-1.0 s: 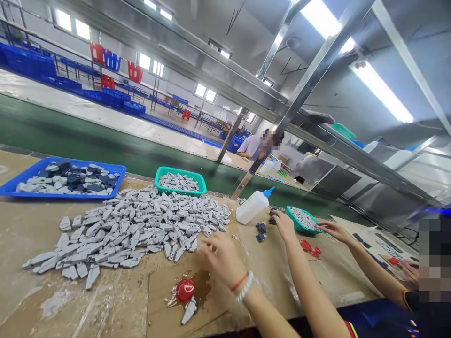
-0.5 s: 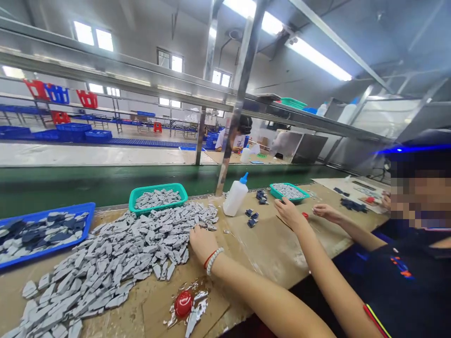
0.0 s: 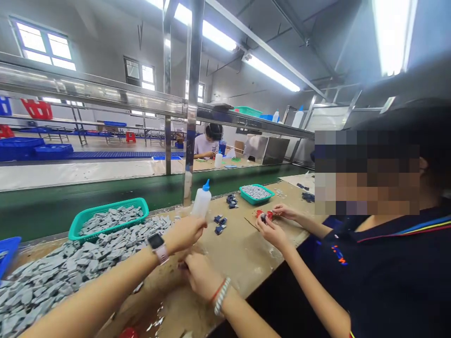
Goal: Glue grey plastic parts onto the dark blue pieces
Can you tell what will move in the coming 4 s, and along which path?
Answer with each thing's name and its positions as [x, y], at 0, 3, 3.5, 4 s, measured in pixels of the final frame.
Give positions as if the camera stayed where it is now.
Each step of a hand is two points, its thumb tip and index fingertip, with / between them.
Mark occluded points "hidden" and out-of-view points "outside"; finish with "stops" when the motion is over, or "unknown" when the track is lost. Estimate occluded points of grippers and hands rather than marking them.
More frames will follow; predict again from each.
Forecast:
left hand: [206, 231]/[206, 230] outside unknown
right hand: [209, 249]/[208, 242] outside outside outside

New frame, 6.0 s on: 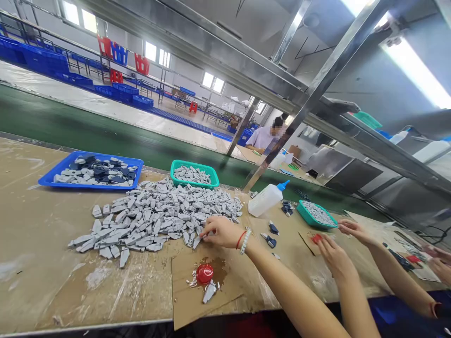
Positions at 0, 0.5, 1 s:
right hand: [205, 243]/[201, 241] [191, 249]/[194, 241] [280, 277]/[268, 257]

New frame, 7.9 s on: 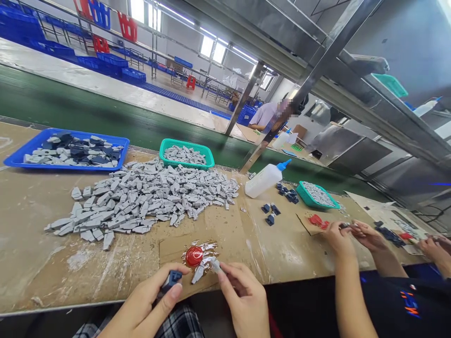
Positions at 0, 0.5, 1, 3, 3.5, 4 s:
dark blue plastic piece: [173, 280] [193, 275] [159, 271] hidden hidden hidden
left hand: [180, 283]/[186, 266] [209, 285]/[210, 260] [167, 265]/[173, 258] unknown
right hand: [218, 273]/[215, 267] [219, 278]/[214, 268] [215, 277]/[208, 273] [171, 230]/[167, 229] [172, 223]/[175, 221] [262, 250]/[256, 243]

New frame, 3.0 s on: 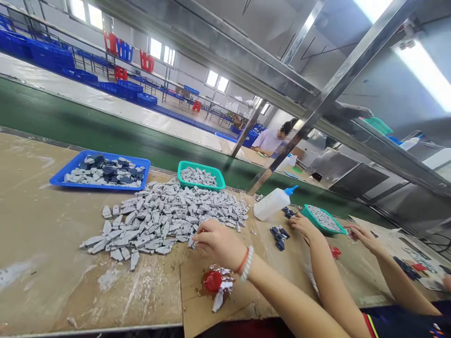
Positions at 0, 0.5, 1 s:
right hand: [195, 249]/[191, 248] [195, 242]/[197, 240] [284, 274]/[275, 267]

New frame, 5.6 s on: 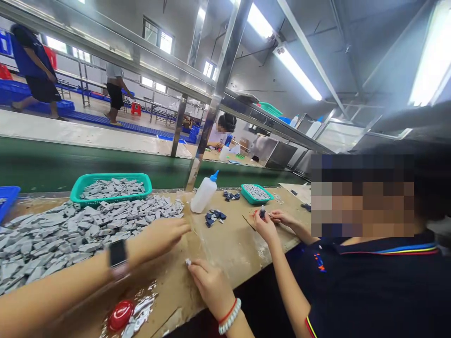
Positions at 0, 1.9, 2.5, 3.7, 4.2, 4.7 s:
white glue bottle with blue nozzle: [204, 194] [204, 194] [204, 194] [204, 194] [229, 191] outside
small grey plastic part: [188, 262] [136, 334] [152, 307] hidden hidden hidden
right hand: [193, 271]/[185, 270] outside [152, 325]/[151, 314] unknown

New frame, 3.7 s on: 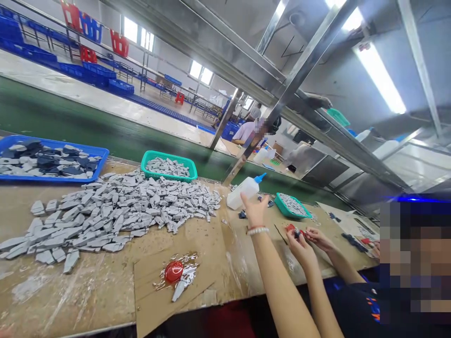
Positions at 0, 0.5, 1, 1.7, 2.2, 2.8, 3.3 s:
white glue bottle with blue nozzle: [243, 192] [278, 191] [227, 318] [206, 314] [208, 314] [211, 312] [211, 309]

